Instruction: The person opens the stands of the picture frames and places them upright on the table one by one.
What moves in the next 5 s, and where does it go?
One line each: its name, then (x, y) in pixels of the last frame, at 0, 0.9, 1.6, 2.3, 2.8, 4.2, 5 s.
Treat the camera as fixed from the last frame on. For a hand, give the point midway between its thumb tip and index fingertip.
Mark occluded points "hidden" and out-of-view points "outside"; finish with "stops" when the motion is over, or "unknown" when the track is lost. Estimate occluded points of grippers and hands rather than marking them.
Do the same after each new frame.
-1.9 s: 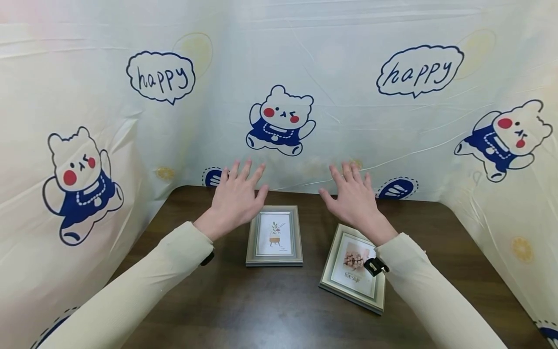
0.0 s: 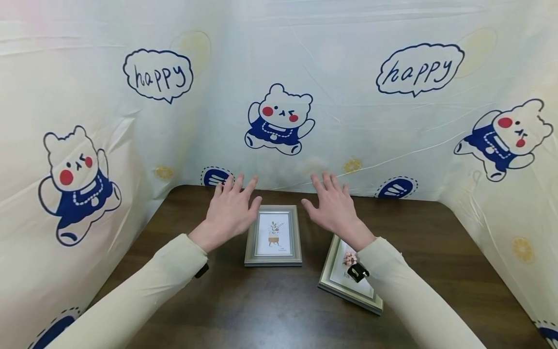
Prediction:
left hand: (250, 188) (247, 196) (244, 202) (243, 209) (243, 219) (244, 242) (243, 243)
right hand: (300, 187) (294, 195) (289, 199) (288, 206) (286, 210) (284, 221) (284, 227)

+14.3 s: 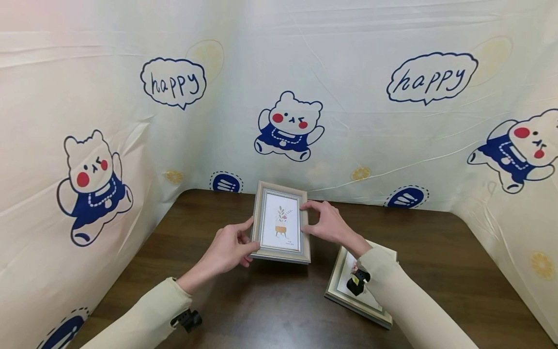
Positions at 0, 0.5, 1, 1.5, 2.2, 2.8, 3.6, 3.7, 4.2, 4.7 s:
left hand: (249, 231) (249, 231) (251, 231) (253, 230) (254, 229) (255, 229) (259, 229) stops

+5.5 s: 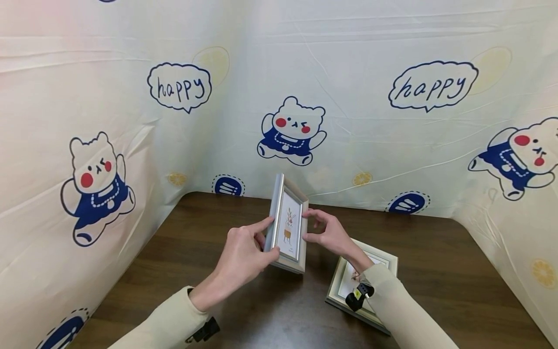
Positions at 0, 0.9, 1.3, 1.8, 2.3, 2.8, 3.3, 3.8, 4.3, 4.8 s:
left hand: (268, 234) (268, 233) (267, 234) (267, 236) (268, 236) (269, 240) (271, 241) (273, 244) (277, 246) (280, 250)
right hand: (295, 227) (295, 224) (299, 219) (301, 198) (284, 185) (280, 181) (280, 181) (280, 180) (281, 183) (283, 186)

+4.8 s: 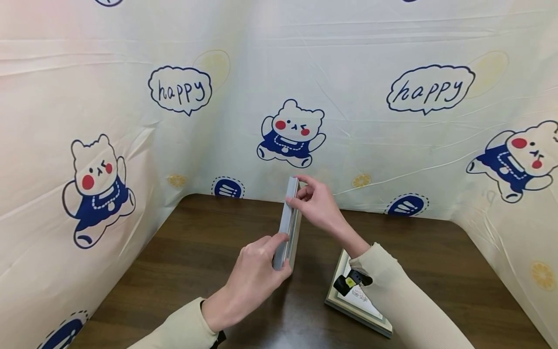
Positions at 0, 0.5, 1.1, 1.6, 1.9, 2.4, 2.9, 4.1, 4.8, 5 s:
left hand: (279, 251) (282, 254) (284, 257) (285, 261) (288, 260) (262, 233) (267, 233) (272, 236) stops

